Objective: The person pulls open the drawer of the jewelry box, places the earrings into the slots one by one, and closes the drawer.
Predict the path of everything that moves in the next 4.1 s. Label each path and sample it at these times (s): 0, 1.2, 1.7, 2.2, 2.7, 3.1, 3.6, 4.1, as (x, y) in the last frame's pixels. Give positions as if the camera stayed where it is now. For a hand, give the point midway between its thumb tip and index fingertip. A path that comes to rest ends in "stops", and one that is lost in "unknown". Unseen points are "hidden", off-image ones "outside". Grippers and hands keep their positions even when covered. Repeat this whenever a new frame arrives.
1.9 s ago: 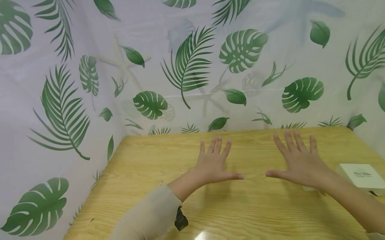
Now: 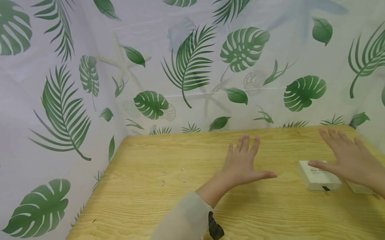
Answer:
small white jewelry box with drawer: (319, 175) (319, 175) (319, 175) (319, 175) (314, 172) (314, 172) (311, 172) (307, 173)
left hand: (266, 152) (284, 161) (296, 169) (305, 174) (306, 172) (307, 172) (308, 172) (301, 174)
right hand: (310, 142) (318, 163) (318, 169) (324, 174) (322, 172) (321, 173) (320, 173) (315, 177)

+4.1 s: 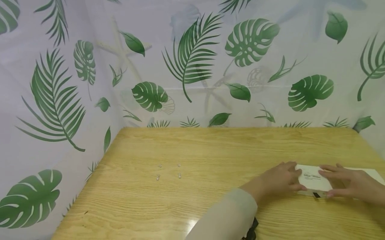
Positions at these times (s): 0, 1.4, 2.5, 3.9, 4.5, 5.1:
small white jewelry box with drawer: (313, 180) (309, 183) (300, 183) (284, 179) (276, 178) (265, 174)
left hand: (301, 176) (296, 177) (288, 177) (274, 175) unknown
right hand: (315, 180) (314, 183) (306, 181) (290, 177) (283, 176) (273, 172)

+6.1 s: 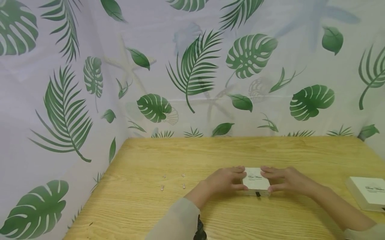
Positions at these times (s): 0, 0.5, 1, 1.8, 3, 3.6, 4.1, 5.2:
small white jewelry box with drawer: (256, 181) (250, 180) (246, 180) (240, 179) (237, 179) stops
left hand: (248, 176) (243, 176) (239, 176) (233, 176) (230, 175) (231, 176) (231, 182) (231, 186)
right hand: (264, 178) (259, 177) (255, 176) (249, 176) (246, 175) stops

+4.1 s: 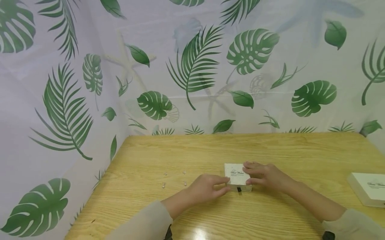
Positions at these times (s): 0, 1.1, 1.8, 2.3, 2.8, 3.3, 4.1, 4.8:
left hand: (233, 179) (233, 183) (243, 185) (246, 185) (245, 185) (245, 185) (246, 187) (246, 190)

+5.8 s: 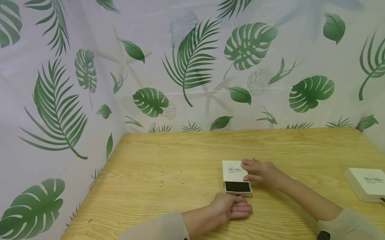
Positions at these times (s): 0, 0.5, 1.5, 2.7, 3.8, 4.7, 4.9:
left hand: (246, 192) (248, 199) (247, 205) (247, 204) (246, 207) (229, 202) (226, 199)

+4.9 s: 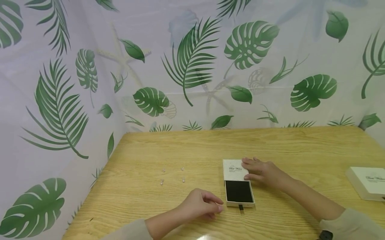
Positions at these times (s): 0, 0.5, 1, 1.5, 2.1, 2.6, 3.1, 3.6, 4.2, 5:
left hand: (226, 199) (219, 190) (207, 178) (195, 176) (191, 174) (191, 174) (192, 175) (193, 175) (196, 173) (201, 172)

